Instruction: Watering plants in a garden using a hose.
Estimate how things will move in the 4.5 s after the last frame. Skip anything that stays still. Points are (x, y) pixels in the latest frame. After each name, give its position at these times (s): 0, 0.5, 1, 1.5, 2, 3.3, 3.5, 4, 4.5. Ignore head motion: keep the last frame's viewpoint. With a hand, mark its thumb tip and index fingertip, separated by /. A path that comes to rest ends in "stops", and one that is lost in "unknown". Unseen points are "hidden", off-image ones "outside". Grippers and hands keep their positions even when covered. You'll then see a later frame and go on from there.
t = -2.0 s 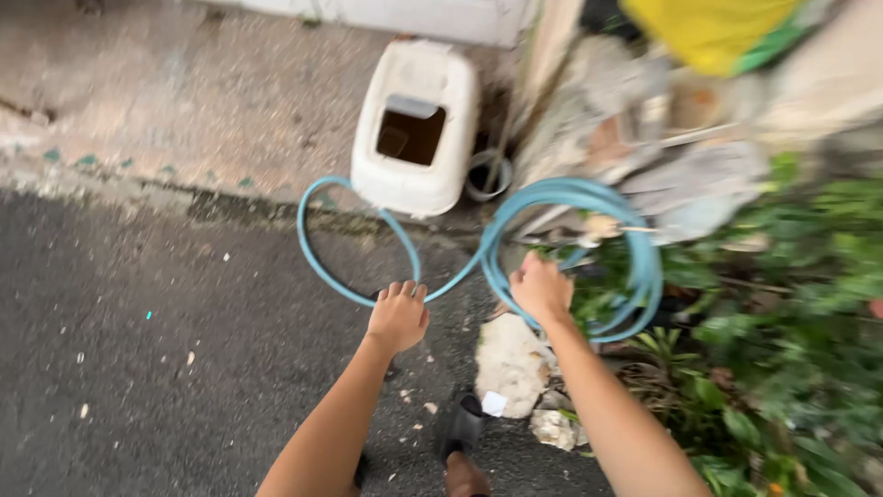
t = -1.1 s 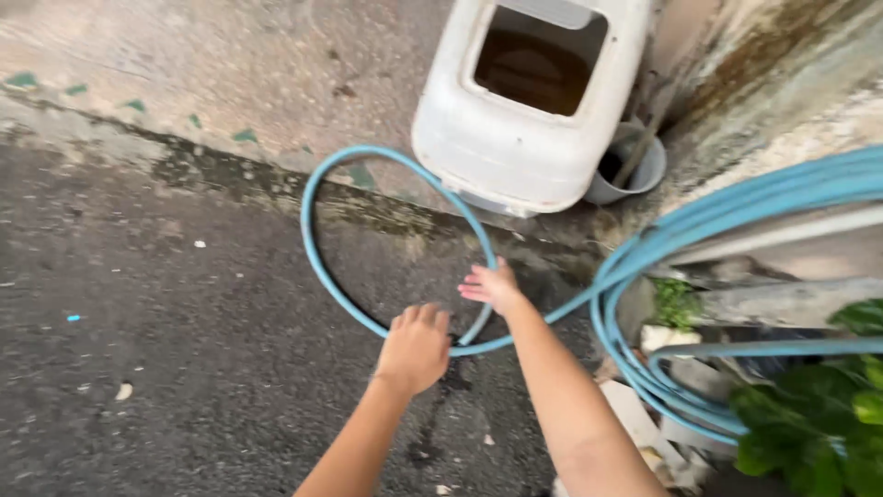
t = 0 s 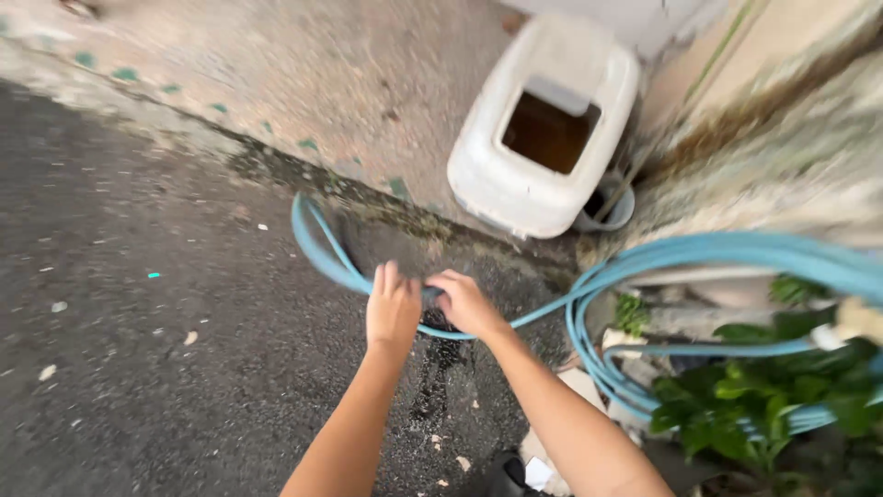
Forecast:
left hand: (411, 296)/(406, 285) (254, 333)/(242, 341) outside outside outside outside outside outside outside
right hand: (444, 296)/(429, 280) (168, 181)/(171, 155) outside outside outside outside outside outside outside

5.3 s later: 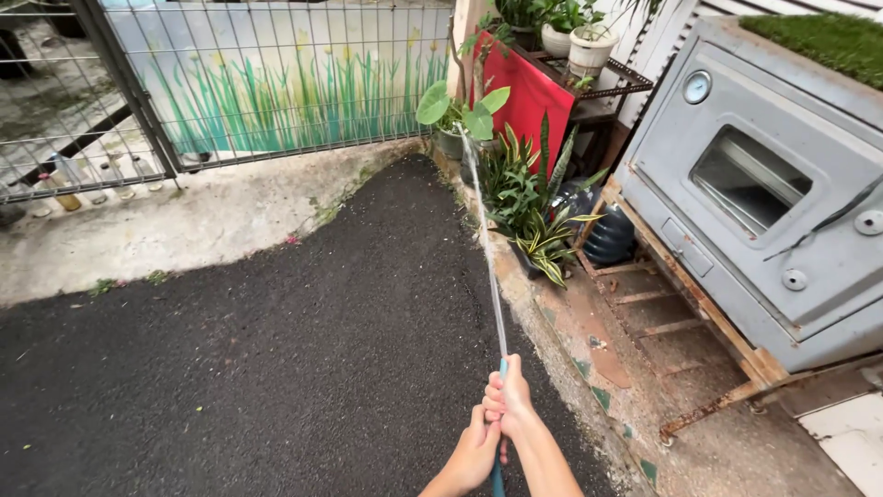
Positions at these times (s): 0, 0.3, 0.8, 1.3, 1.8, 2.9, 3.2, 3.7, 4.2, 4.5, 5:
light blue garden hose: (497, 469) (491, 476) (493, 479) (490, 485) (490, 479) outside outside outside hidden outside hidden
left hand: (499, 421)/(501, 415) (494, 425)/(495, 422) (495, 421)/(496, 419) (493, 422)/(494, 423) (489, 420)/(491, 411) (458, 400)/(463, 427) outside outside unknown
right hand: (509, 352)/(505, 386) (503, 356)/(500, 390) (507, 355)/(503, 387) (505, 355)/(502, 389) (502, 355)/(496, 388) (465, 356)/(448, 382) (497, 491)/(486, 481) outside unknown

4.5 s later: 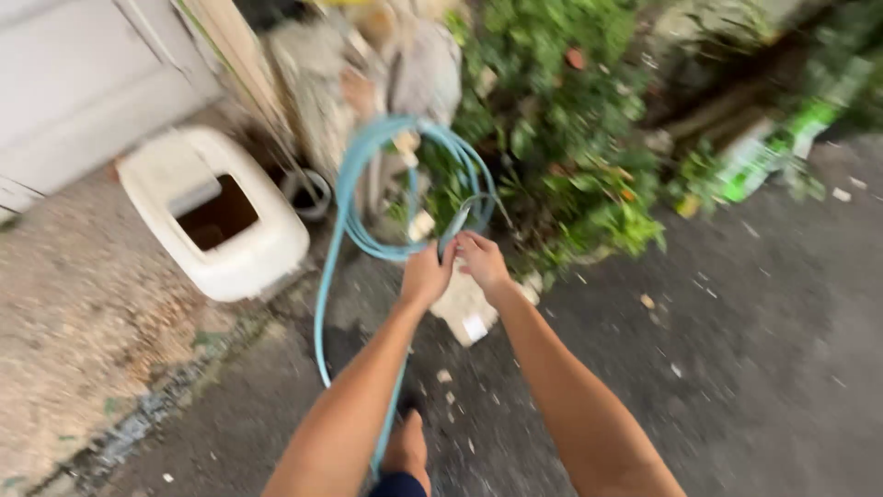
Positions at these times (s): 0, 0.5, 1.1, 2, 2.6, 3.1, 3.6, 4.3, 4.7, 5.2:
light blue garden hose: (342, 207) (366, 142) (371, 136) (393, 206) (355, 295) (360, 381) (372, 394) (319, 410) (305, 440) (344, 394)
left hand: (453, 242)/(446, 246) (410, 176)/(398, 193) (394, 179)/(390, 184) (386, 213)/(381, 218) (326, 314)/(318, 318) (277, 372)/(292, 380) (362, 490)/(352, 493) outside outside (331, 427)/(325, 435)
right hand: (461, 226)/(452, 231) (441, 153)/(434, 138) (422, 142)/(414, 112) (423, 217)/(411, 195) (360, 319)/(353, 291) (290, 454)/(307, 480) (393, 342)/(392, 374) (281, 378)/(280, 410) (290, 348)/(282, 381) (360, 284)/(338, 300)

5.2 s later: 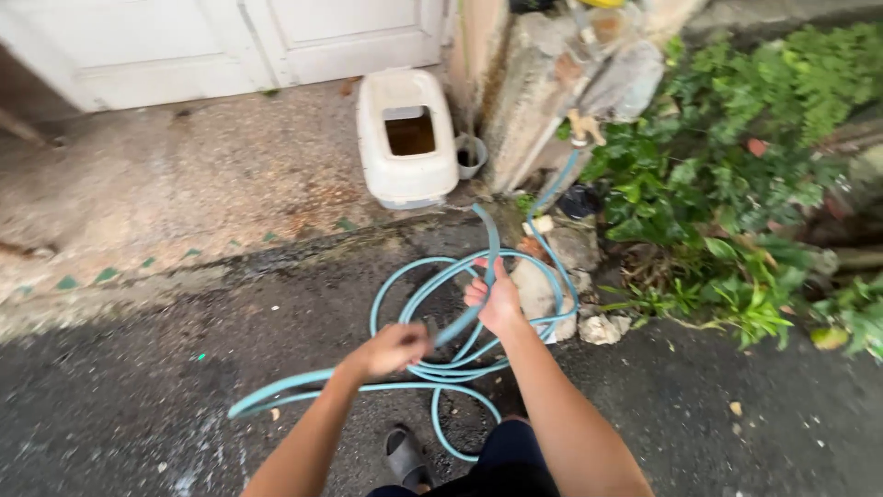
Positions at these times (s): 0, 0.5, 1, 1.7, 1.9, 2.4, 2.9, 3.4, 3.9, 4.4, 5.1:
light blue garden hose: (448, 331) (476, 299) (477, 287) (426, 369) (378, 426) outside outside outside outside outside outside
left hand: (431, 346)/(422, 352) (498, 259)/(495, 266) (510, 261)/(500, 268) (295, 377)/(306, 374) outside outside outside outside outside outside outside
right hand: (499, 258)/(477, 262) (550, 200)/(538, 207) (576, 153)/(580, 150) (300, 350)/(294, 382) (285, 461)/(332, 462) (234, 480)/(254, 462) outside outside outside outside outside

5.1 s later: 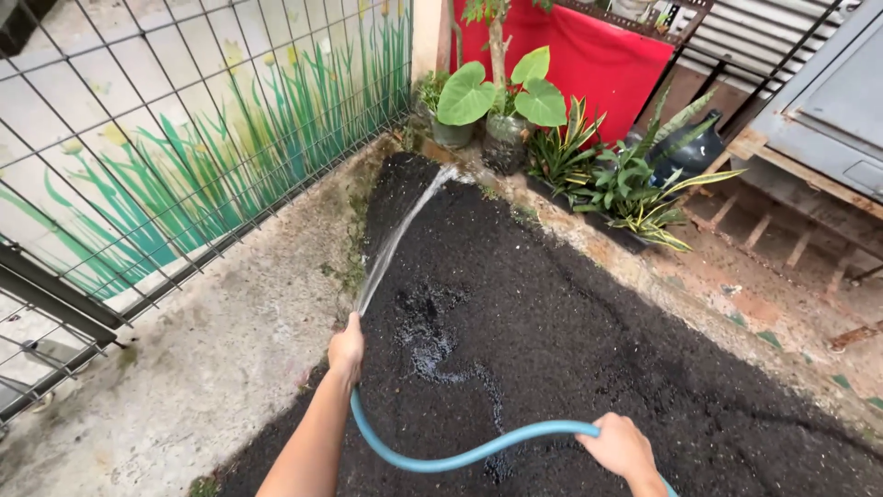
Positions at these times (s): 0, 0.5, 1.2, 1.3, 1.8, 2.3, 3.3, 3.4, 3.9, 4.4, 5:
light blue garden hose: (448, 463) (558, 415) (640, 394) (625, 358) (619, 295) (633, 313) (650, 315) (647, 315) (658, 315) stops
left hand: (356, 310)/(364, 340) (413, 303)/(431, 330) (485, 284)/(509, 302) (481, 272)/(506, 289) (522, 235)/(544, 257) (532, 253)/(556, 274) (552, 263)/(571, 286) (551, 264)/(570, 286) (570, 258)/(586, 289) (577, 258)/(591, 287) (579, 262)/(592, 291)
right hand: (580, 437)/(588, 439) (671, 359)/(680, 364) (697, 348)/(695, 335) (708, 358)/(706, 346) (648, 294)/(645, 296) (666, 311)/(673, 315) (699, 288)/(697, 293) (699, 284)/(696, 290) (699, 287)/(697, 290) (701, 293)/(698, 299) (704, 294)/(698, 295)

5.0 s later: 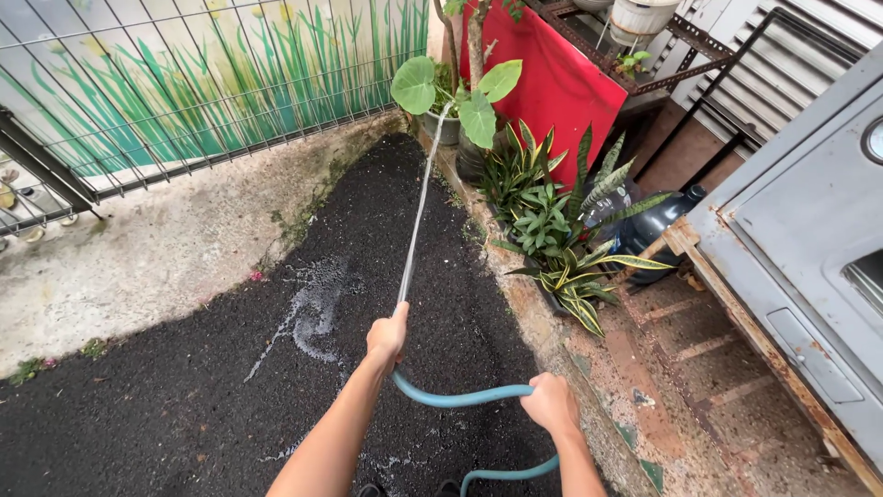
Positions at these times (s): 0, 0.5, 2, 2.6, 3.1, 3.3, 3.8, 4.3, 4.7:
light blue garden hose: (458, 400) (457, 399) (473, 393) (470, 391) (473, 391) (471, 394) (476, 412) (483, 419) (491, 424)
left hand: (404, 303)/(403, 338) (404, 302)/(404, 336) (428, 293)/(424, 329) (424, 293)/(421, 328) (421, 284)/(418, 322) (421, 284)/(417, 321) (425, 297)/(421, 334) (431, 307)/(427, 346) (436, 312)/(433, 347)
right hand: (528, 396)/(525, 395) (530, 395)/(526, 402) (545, 396)/(542, 394) (546, 389)/(545, 389) (546, 392)/(545, 396) (543, 400)/(537, 406) (552, 418)/(553, 423) (558, 428)/(558, 430) (564, 428)/(563, 432)

